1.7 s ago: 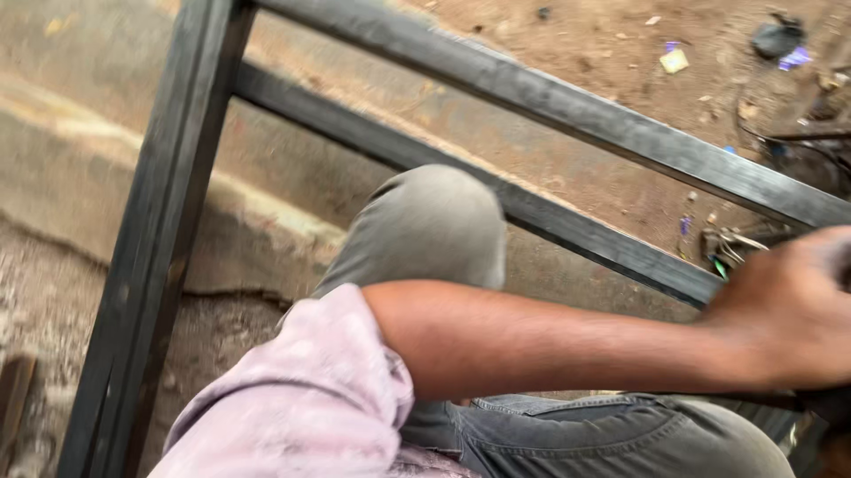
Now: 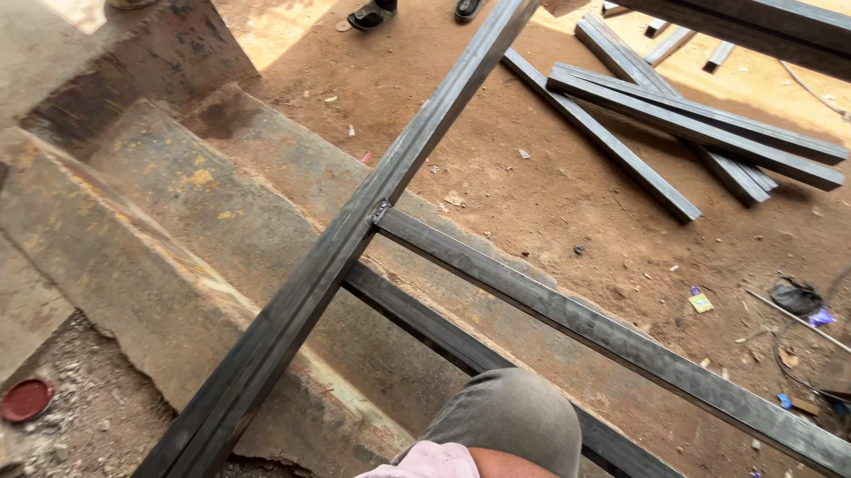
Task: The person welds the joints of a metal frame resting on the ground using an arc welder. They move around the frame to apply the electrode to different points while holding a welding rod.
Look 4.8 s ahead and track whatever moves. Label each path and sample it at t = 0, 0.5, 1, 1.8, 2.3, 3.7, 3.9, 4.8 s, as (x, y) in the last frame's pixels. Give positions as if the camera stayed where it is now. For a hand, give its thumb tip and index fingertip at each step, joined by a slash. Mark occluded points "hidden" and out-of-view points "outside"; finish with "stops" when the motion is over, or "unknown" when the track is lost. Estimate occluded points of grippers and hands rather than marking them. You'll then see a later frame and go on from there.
black and orange electrode holder: hidden hidden outside outside (782, 382) (679, 345) (677, 351) (542, 330)
spare welding rod: hidden hidden outside outside hidden (341, 270) (373, 237) (448, 260)

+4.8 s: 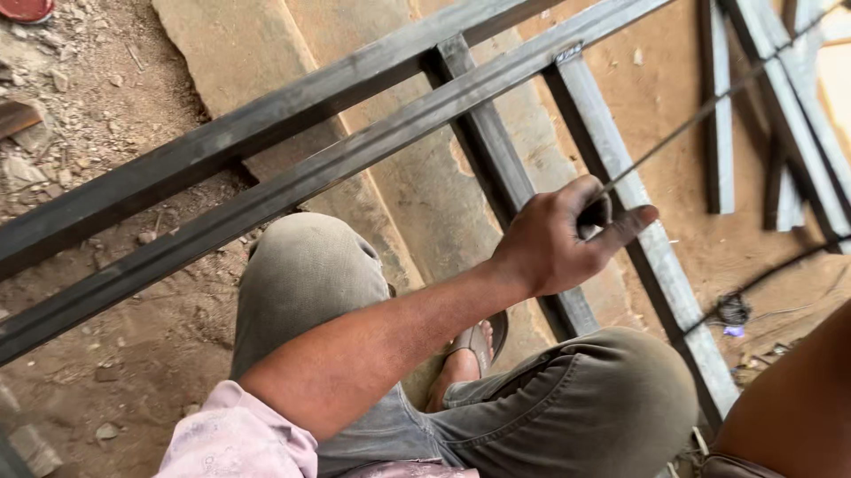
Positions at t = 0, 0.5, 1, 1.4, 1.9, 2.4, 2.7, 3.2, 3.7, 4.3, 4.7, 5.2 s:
black and orange electrode holder: (655, 221) (625, 130) (570, 140) (536, 124) (532, 121) (532, 113) stops
spare welding rod: (711, 104) (574, 90) (523, 101) (490, 75) (490, 62) (488, 56) (491, 49) (486, 66) stops
left hand: (648, 222)/(601, 220) (587, 171)/(559, 191) (547, 175)/(538, 201) (522, 151)/(513, 179) (520, 144)/(507, 171) stops
right hand: (799, 184)/(794, 175) (591, 188)/(617, 159) (534, 205)/(585, 163) (507, 183)/(560, 131) (504, 177)/(559, 122) (503, 173)/(557, 110) (504, 170)/(557, 109) (502, 166)/(553, 107) (505, 171)/(558, 109) (505, 170)/(556, 109) stops

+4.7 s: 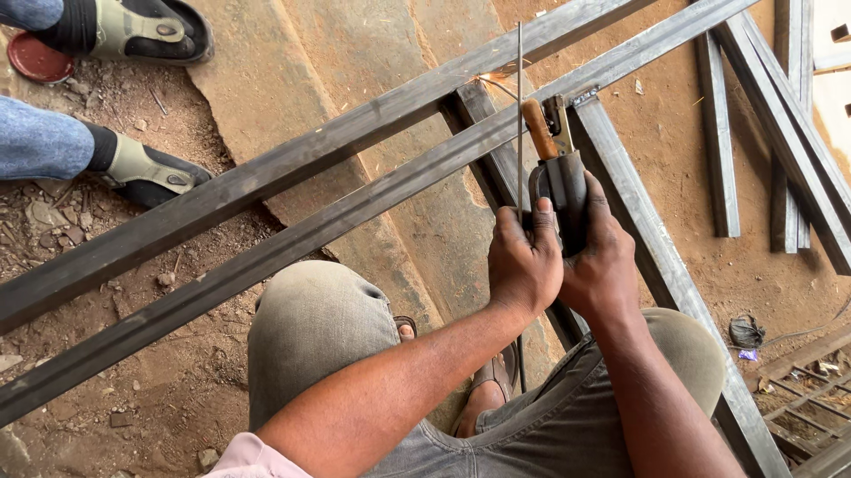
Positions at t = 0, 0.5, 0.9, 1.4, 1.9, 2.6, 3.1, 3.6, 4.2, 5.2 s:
black and orange electrode holder: (560, 171) (560, 172) (565, 170) (558, 170) (561, 169) (560, 170) (562, 168) (565, 159) stops
spare welding rod: (520, 122) (520, 123) (526, 116) (517, 120) (521, 117) (518, 120) (520, 115) (528, 102) stops
left hand: (552, 203)/(534, 225) (552, 203)/(532, 225) (556, 203)/(537, 224) (550, 202)/(531, 224) (552, 201)/(535, 222) (551, 202)/(535, 222) (555, 202)/(537, 223) (554, 191)/(538, 213) (547, 166)/(543, 201) (547, 168)/(546, 202)

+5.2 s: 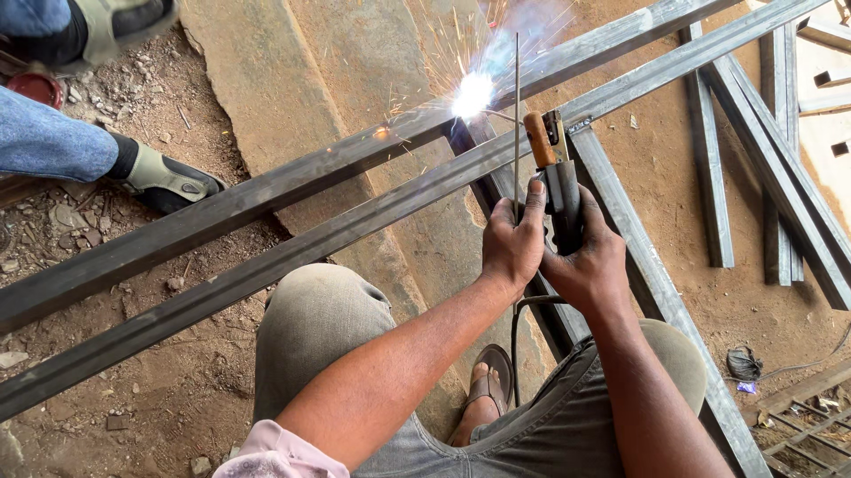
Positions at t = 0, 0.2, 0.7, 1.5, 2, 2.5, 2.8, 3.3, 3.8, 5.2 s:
black and orange electrode holder: (557, 177) (559, 175) (554, 176) (551, 176) (550, 177) (549, 176) (548, 177) (547, 177) (546, 177) (520, 192)
spare welding rod: (517, 126) (519, 122) (514, 126) (513, 123) (511, 125) (510, 122) (509, 124) (507, 124) (505, 123) (467, 149)
left hand: (539, 184)/(538, 217) (541, 185)/(538, 217) (535, 188)/(535, 216) (535, 189)/(532, 216) (534, 188)/(531, 217) (534, 189)/(531, 215) (534, 190)/(529, 216) (532, 190)/(528, 214) (530, 189)/(528, 217) (504, 205)/(505, 220)
right hand: (529, 236)/(573, 182) (530, 235)/(574, 180) (525, 240)/(570, 182) (523, 239)/(568, 180) (526, 238)/(568, 179) (523, 238)/(566, 179) (523, 239)/(567, 179) (524, 240)/(566, 181) (521, 238)/(564, 179) (522, 253)/(544, 181)

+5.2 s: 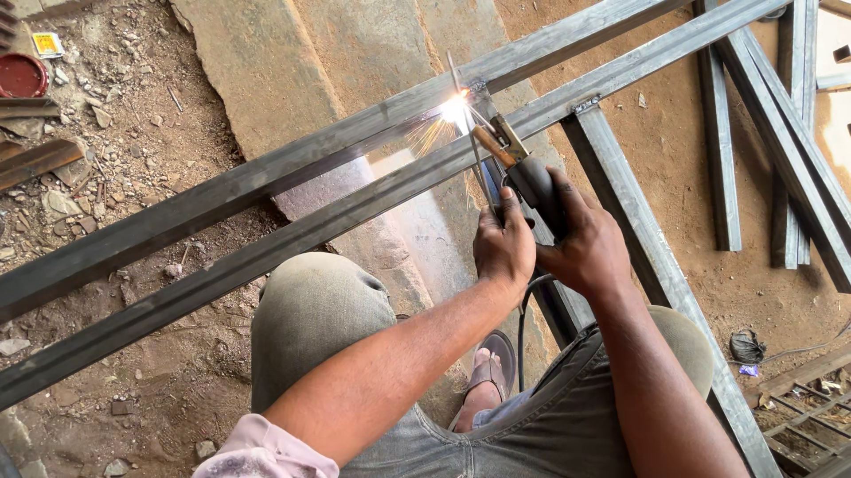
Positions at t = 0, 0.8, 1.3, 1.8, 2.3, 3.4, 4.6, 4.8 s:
black and orange electrode holder: (525, 175) (509, 196) (510, 198) (506, 197) stops
spare welding rod: (469, 130) (460, 145) (460, 144) (459, 145) (458, 147) (461, 148) (458, 140) (460, 140)
left hand: (509, 189)/(509, 205) (504, 205)/(505, 214) (521, 198)/(505, 218) (534, 198)/(516, 218) (535, 194)/(512, 216) (540, 194)/(511, 209) stops
right hand: (526, 239)/(551, 164) (531, 248)/(528, 182) (534, 248)/(529, 181) (538, 250)/(525, 182) (534, 244)/(525, 181) stops

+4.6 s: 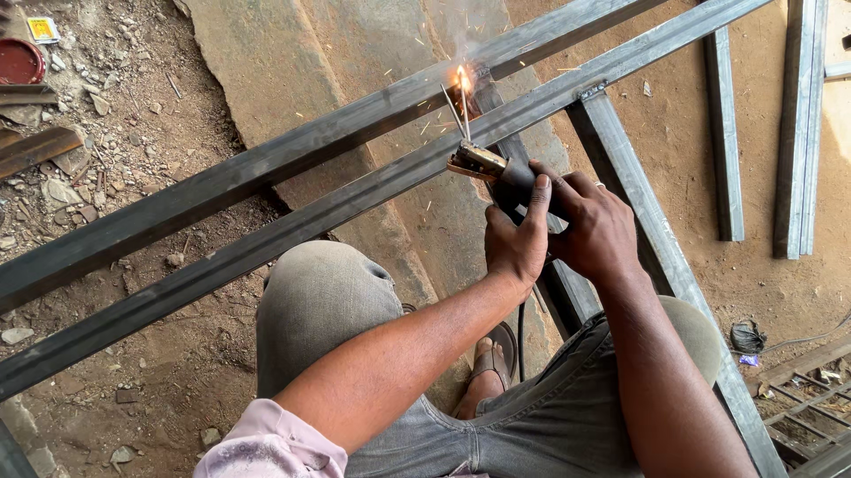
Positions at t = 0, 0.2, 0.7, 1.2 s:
black and orange electrode holder: (512, 178) (512, 179) (517, 175) (835, 172)
spare welding rod: (461, 127) (463, 127) (469, 123) (634, 118)
left hand: (547, 183)/(513, 201) (547, 182)/(513, 205) (552, 183)/(517, 191) (661, 192)/(632, 217)
right hand: (538, 230)/(534, 164) (539, 230)/(534, 165) (540, 225)/(543, 159) (749, 229)/(829, 187)

